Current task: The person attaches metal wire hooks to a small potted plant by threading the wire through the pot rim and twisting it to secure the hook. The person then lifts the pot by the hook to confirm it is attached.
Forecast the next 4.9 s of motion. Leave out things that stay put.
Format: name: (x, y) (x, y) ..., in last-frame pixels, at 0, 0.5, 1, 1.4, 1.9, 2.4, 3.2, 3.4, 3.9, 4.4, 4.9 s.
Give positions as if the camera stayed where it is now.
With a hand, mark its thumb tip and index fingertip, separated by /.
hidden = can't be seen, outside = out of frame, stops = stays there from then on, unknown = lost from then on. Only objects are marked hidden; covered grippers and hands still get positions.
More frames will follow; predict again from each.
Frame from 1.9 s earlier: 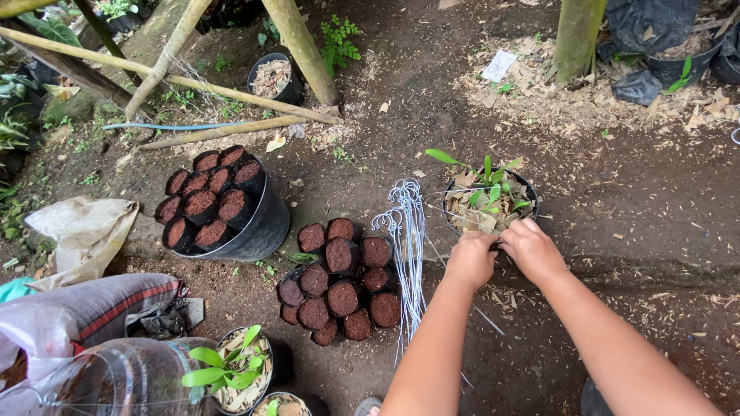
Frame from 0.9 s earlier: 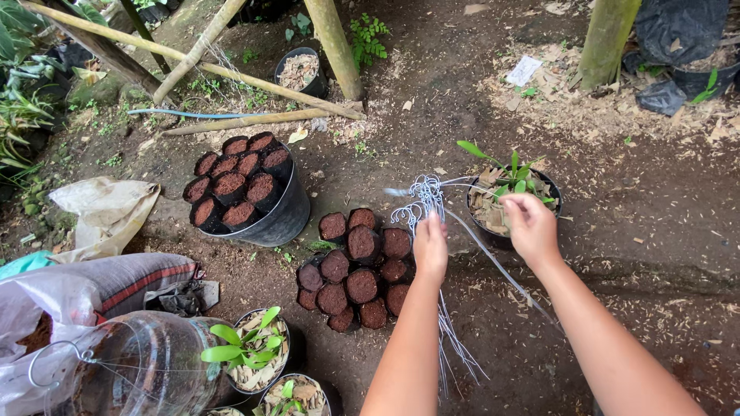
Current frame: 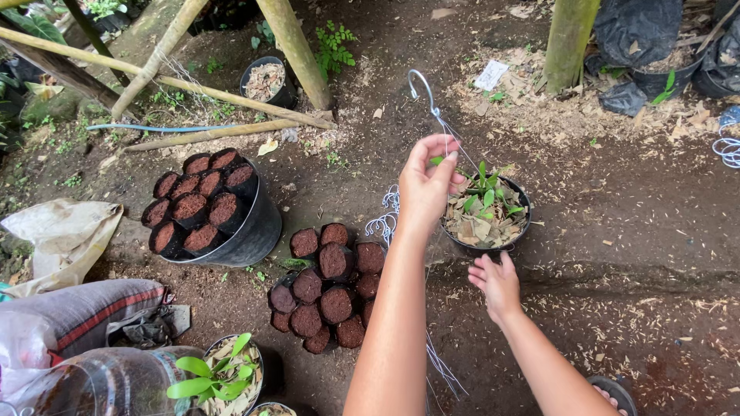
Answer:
metal wire hanger with hook: (445, 133) (453, 119) (474, 109) (474, 98) (486, 98) (487, 94) (490, 103) (490, 108) (473, 114) (478, 124) (476, 111)
left hand: (452, 157)/(450, 140) (456, 131)/(455, 117) (473, 120)/(471, 106) (471, 113)/(472, 94) (483, 110)/(484, 93) (483, 106)/(485, 90) (488, 116)/(489, 95) (487, 123)/(489, 98) (474, 134)/(473, 104) (487, 152)/(476, 110) (490, 133)/(473, 95)
right hand: (486, 255)/(504, 250) (507, 261)/(512, 253) (494, 267)/(493, 255) (491, 260)/(495, 254) (500, 265)/(503, 256) (504, 266)/(504, 254) (501, 267)/(514, 259) (480, 252)/(498, 246) (515, 237)/(510, 229) (546, 214)/(551, 190) (480, 362)/(464, 352)

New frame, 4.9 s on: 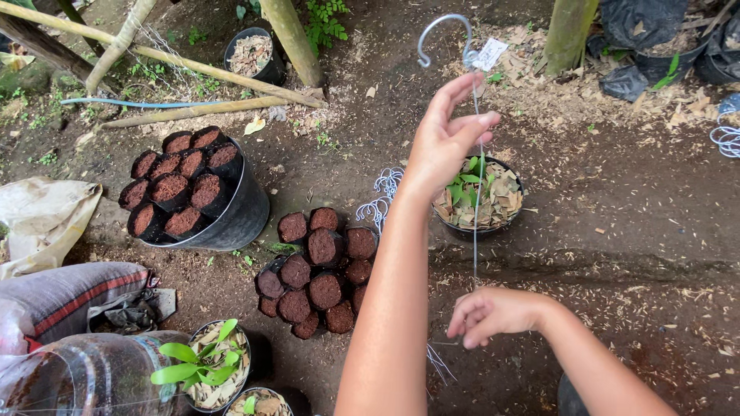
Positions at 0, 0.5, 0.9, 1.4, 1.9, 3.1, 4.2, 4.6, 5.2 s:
metal wire hanger with hook: (474, 90) (451, 98) (460, 104) (555, 72) (557, 77) (497, 103) (483, 163) stops
left hand: (487, 114)/(471, 74) (463, 117)/(447, 80) (470, 111)/(460, 86) (431, 207)/(426, 206) (438, 217)/(441, 224) (477, 249)/(486, 239) (474, 252)/(475, 245) stops
right hand: (468, 345)/(453, 336) (480, 343)/(455, 331) (455, 313)/(460, 312) (499, 247)/(489, 240) (505, 251)/(501, 245) (505, 256)/(504, 250) (493, 262)/(490, 256) stops

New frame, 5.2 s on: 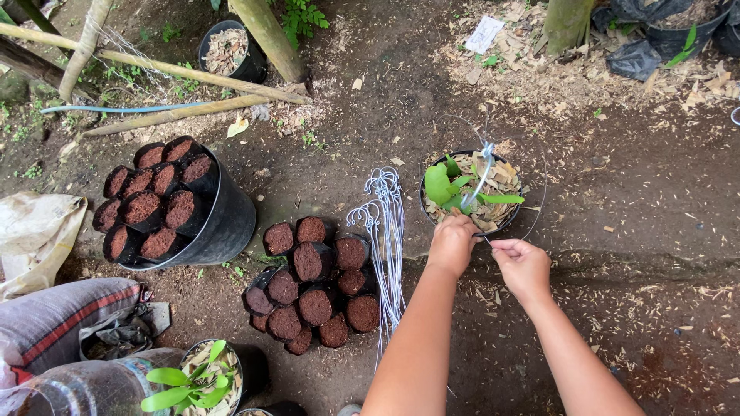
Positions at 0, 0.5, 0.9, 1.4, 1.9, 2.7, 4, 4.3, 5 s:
metal wire hanger with hook: (488, 149) (486, 145) (492, 137) (496, 132) (466, 110) (467, 109) (464, 113) (441, 124) (458, 133)

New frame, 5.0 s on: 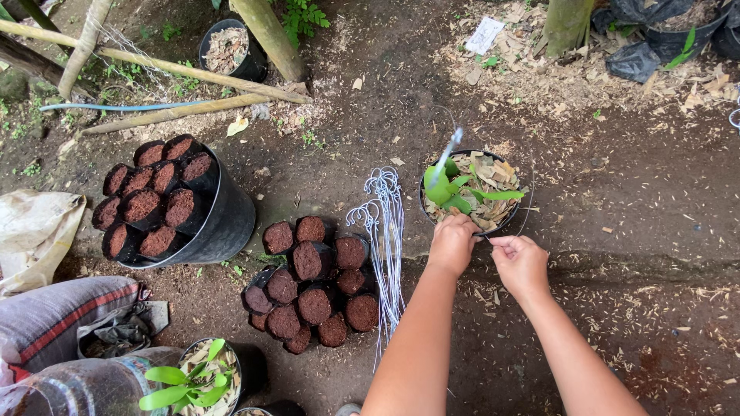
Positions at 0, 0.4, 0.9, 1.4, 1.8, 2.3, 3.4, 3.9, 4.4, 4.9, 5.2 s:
metal wire hanger with hook: (458, 134) (469, 121) (468, 115) (451, 101) (455, 2) (511, 49) (513, 66) (475, 41) (475, 41) (489, 39) (501, 29)
left hand: (476, 241)/(478, 231) (476, 241)/(478, 232) (477, 240)/(478, 232) (458, 229)/(468, 225) (460, 206)/(464, 197) (470, 202)/(472, 191) (471, 204)/(473, 192) (469, 206)/(474, 192) (469, 206)/(475, 194) (469, 207)/(478, 193) (472, 215)/(482, 203)
right hand: (497, 248)/(493, 241) (495, 248)/(493, 240) (494, 248)/(491, 240) (497, 240)/(494, 233) (496, 218)/(492, 210) (499, 207)/(494, 200) (497, 208)/(492, 200) (497, 206)/(491, 200) (500, 206)/(494, 200) (498, 204)/(492, 200) (488, 209)/(497, 205)

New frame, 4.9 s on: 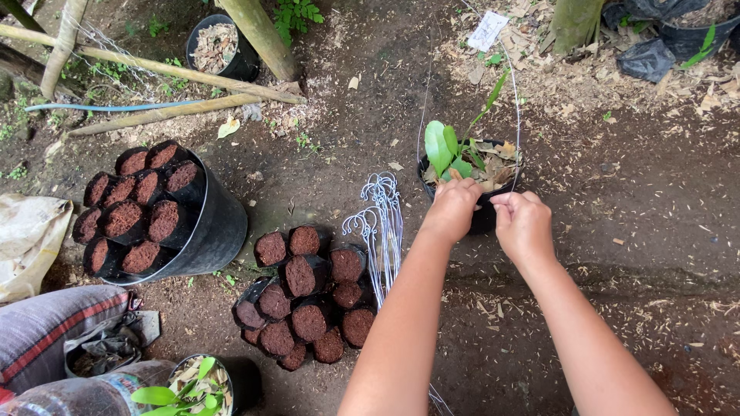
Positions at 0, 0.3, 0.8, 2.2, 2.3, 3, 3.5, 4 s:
metal wire hanger with hook: (491, 32) (506, 22) (456, 210) (381, 114) (374, 121) (387, 141) (399, 132) (394, 141)
left hand: (471, 207)/(480, 193) (473, 215)/(483, 203) (461, 232)/(474, 223) (494, 232)/(487, 225) (494, 232)/(488, 226) (493, 228)/(485, 226) (489, 229)/(486, 226) (487, 230)/(485, 225)
right hand: (500, 205)/(495, 200) (490, 209)/(499, 205) (497, 236)/(495, 232) (497, 211)/(493, 207) (497, 210)/(495, 208) (502, 232)/(497, 222) (507, 252)/(492, 237) (496, 234)/(495, 220)

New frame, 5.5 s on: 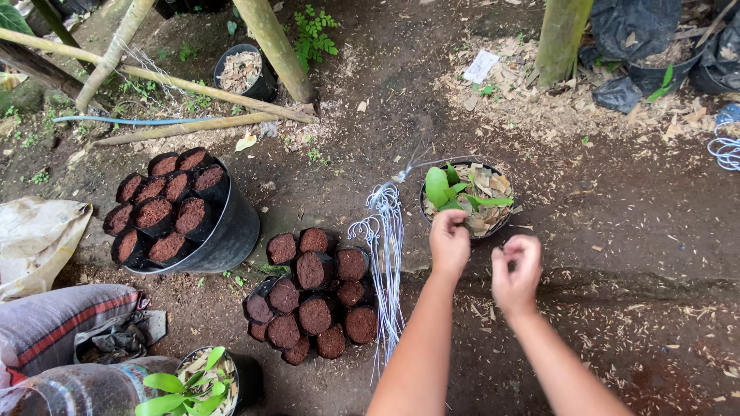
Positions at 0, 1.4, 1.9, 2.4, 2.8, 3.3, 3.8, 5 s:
black pot with green plant and dry leaves: (467, 199) (468, 224) stops
left hand: (462, 226)/(466, 211) (441, 241)/(413, 221) (445, 239)/(433, 224) (442, 222)/(440, 228) (433, 222)/(421, 213) (456, 249)/(435, 232) (459, 241)/(436, 226) (460, 254)/(449, 245)
right hand: (495, 247)/(509, 240) (515, 229)/(511, 217) (488, 229)/(502, 226) (511, 238)/(513, 233) (495, 245)/(492, 235) (490, 258)/(468, 249) (510, 240)/(486, 223) (510, 245)/(495, 238)

